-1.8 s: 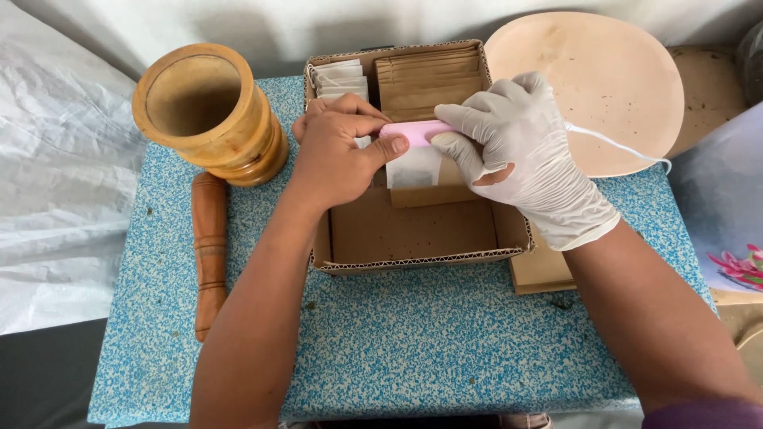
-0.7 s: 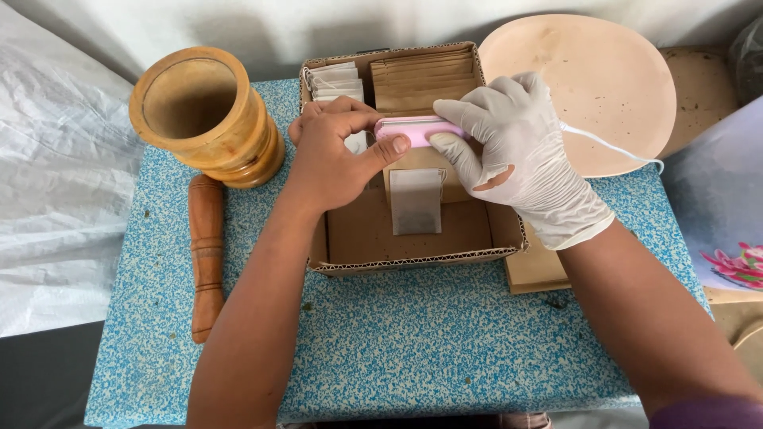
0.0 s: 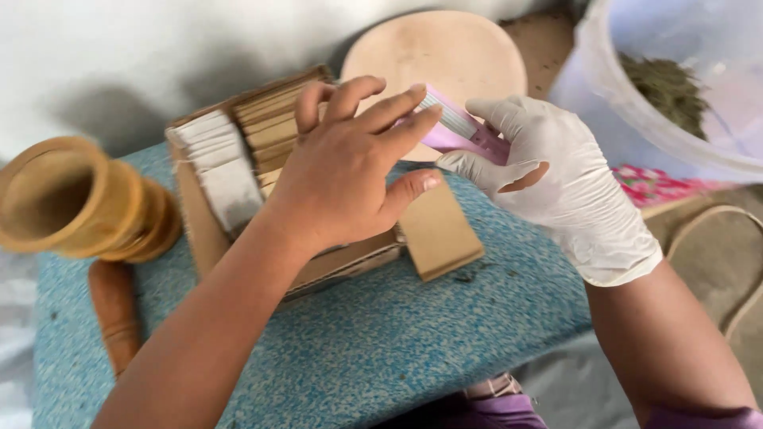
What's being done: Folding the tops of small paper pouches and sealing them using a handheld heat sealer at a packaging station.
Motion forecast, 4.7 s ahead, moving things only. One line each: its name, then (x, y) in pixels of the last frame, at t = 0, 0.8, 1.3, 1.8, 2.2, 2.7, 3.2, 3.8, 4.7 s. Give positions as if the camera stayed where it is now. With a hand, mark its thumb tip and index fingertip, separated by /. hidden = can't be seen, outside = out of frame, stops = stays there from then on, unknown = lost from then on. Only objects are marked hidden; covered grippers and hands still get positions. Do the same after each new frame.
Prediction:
pink handheld heat sealer: (463, 131) (511, 187) (502, 183) (505, 191) (507, 198) (510, 206) stops
brown paper pouch: (439, 230) (439, 230) (439, 236) (432, 157) (267, 140) (230, 177) (269, 182) (243, 170) (247, 184)
left hand: (432, 178)/(433, 114) (459, 200)/(446, 180) (429, 232)/(412, 191) (419, 136)/(392, 151) (221, 153)/(215, 158) (179, 187)/(172, 164) (280, 219)/(254, 146) (294, 209)/(213, 126) (295, 210)/(248, 146)
right hand: (444, 156)/(472, 134) (488, 209)/(535, 189) (474, 188)/(514, 181) (451, 148)/(467, 87) (316, 141)/(305, 98) (276, 174)/(251, 116) (270, 159)/(251, 93) (268, 161)/(258, 103) (267, 166)/(246, 110)

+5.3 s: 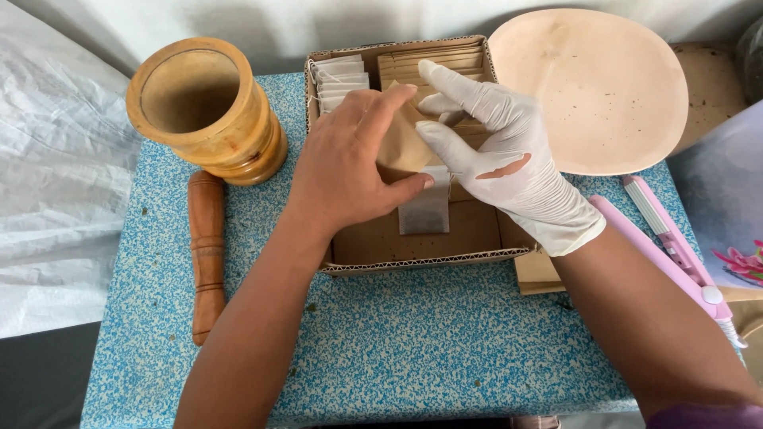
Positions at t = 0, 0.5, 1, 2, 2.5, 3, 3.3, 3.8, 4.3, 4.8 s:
brown paper pouch: (403, 136) (401, 148) (407, 145) (409, 135) (409, 127) (401, 124) (405, 115) (399, 117) stops
left hand: (429, 181)/(410, 92) (428, 186)/(400, 118) (425, 189)/(410, 109) (420, 182)/(406, 94) (418, 183)/(403, 74) (413, 181)/(389, 70) (419, 174)/(379, 67) (416, 171)/(373, 68) (416, 171)/(374, 70) (421, 172)/(378, 73)
right hand: (429, 124)/(428, 71) (410, 140)/(415, 75) (413, 148)/(407, 87) (417, 153)/(434, 45) (420, 139)/(438, 40) (421, 136)/(433, 56) (424, 136)/(445, 41) (416, 149)/(425, 58) (419, 151)/(421, 63) (422, 151)/(420, 69)

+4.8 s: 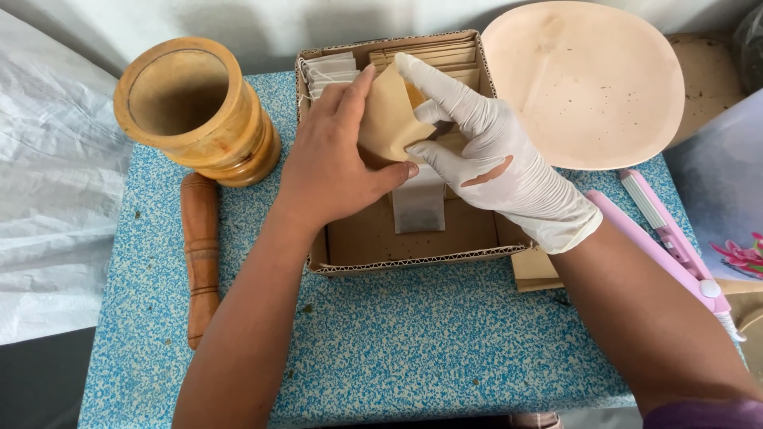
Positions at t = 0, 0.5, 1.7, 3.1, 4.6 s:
brown paper pouch: (390, 117) (392, 115) (392, 112) (400, 124) (407, 124)
left hand: (415, 169)/(370, 69) (414, 171)/(371, 71) (414, 165)/(364, 66) (417, 200)/(381, 82) (412, 190)/(382, 79)
right hand: (416, 148)/(411, 64) (410, 140)/(421, 49) (412, 144)/(427, 39) (405, 168)/(411, 55) (424, 126)/(438, 21)

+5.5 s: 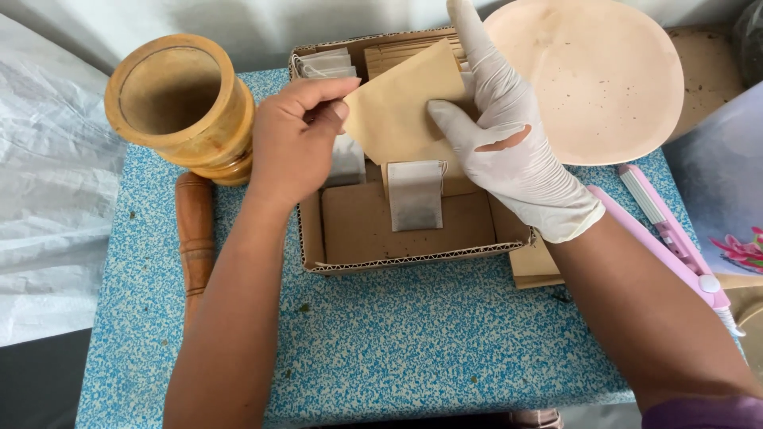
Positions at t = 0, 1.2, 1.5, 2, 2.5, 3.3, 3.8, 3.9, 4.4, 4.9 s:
brown paper pouch: (405, 105) (404, 104) (400, 108) (391, 112) (393, 114) (388, 130) (381, 132) (380, 129) (373, 115) (371, 123)
left hand: (340, 106)/(357, 83) (346, 110)/(350, 64) (391, 155)/(357, 55) (408, 164)/(372, 67) (424, 174)/(365, 67) (418, 171)/(395, 99) (396, 141)/(375, 118) (392, 137)/(376, 114) (392, 132)/(335, 64) (416, 160)/(344, 48)
right hand: (442, 108)/outside (431, 100)/(446, 6) (413, 116)/(434, 9) (415, 128)/(433, 13) (404, 139)/(453, 12) (408, 148)/(442, 22) (405, 133)/(423, 29) (403, 132)/(417, 32) (401, 141)/(408, 52) (428, 152)/(407, 42)

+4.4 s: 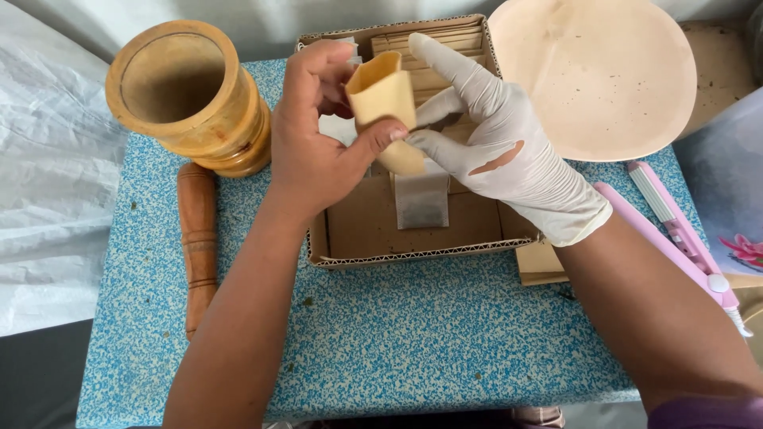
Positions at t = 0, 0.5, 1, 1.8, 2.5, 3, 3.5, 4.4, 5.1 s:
white filled tea bag: (422, 197) (422, 197) (422, 197) (422, 197) (422, 197) (422, 197) (422, 197) (417, 202) (417, 167)
left hand: (404, 126)/(348, 54) (428, 155)/(356, 38) (411, 146)/(363, 37) (394, 122)/(379, 60) (440, 159)/(326, 20) (426, 137)/(359, 35) (422, 154)/(364, 53) (420, 166)/(377, 68) (421, 167)/(381, 65)
right hand: (412, 135)/(422, 43) (439, 147)/(422, 33) (425, 140)/(431, 18) (412, 131)/(430, 22) (415, 134)/(435, 29) (425, 159)/(421, 42) (420, 159)/(398, 100) (433, 158)/(400, 80) (439, 144)/(440, 141)

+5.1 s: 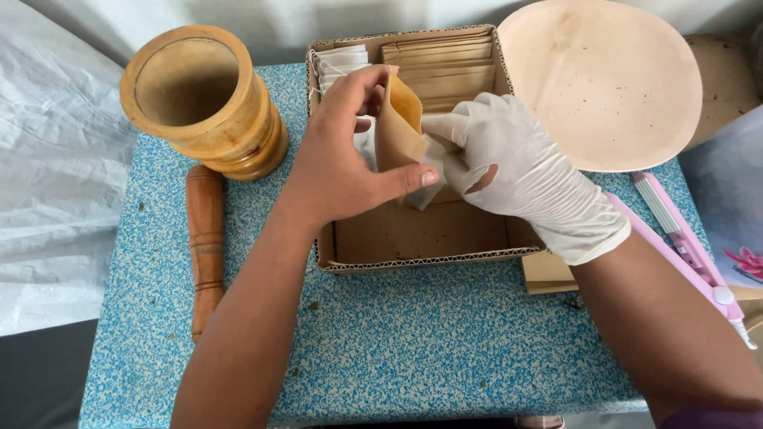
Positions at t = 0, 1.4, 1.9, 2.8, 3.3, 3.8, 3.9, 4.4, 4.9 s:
white filled tea bag: (428, 174) (469, 87) (460, 79) (437, 68) (442, 70) (440, 63) (439, 66) (433, 67) (439, 63)
brown paper pouch: (401, 124) (409, 146) (406, 138) (410, 137) (410, 137) (408, 137) (408, 137) (409, 143) (413, 143)
left hand: (431, 174)/(395, 74) (440, 195)/(405, 111) (439, 182)/(392, 94) (442, 178)/(399, 85) (441, 177)/(394, 85) (439, 175)/(394, 88) (442, 175)/(394, 85) (443, 176)/(390, 85) (445, 186)/(402, 83)
right hand: (448, 152)/(449, 149) (466, 102)/(489, 59) (458, 102)/(475, 52) (430, 114)/(448, 56) (430, 115)/(453, 36) (440, 111)/(454, 55) (443, 112)/(452, 56) (445, 119)/(445, 79) (445, 105)/(455, 66)

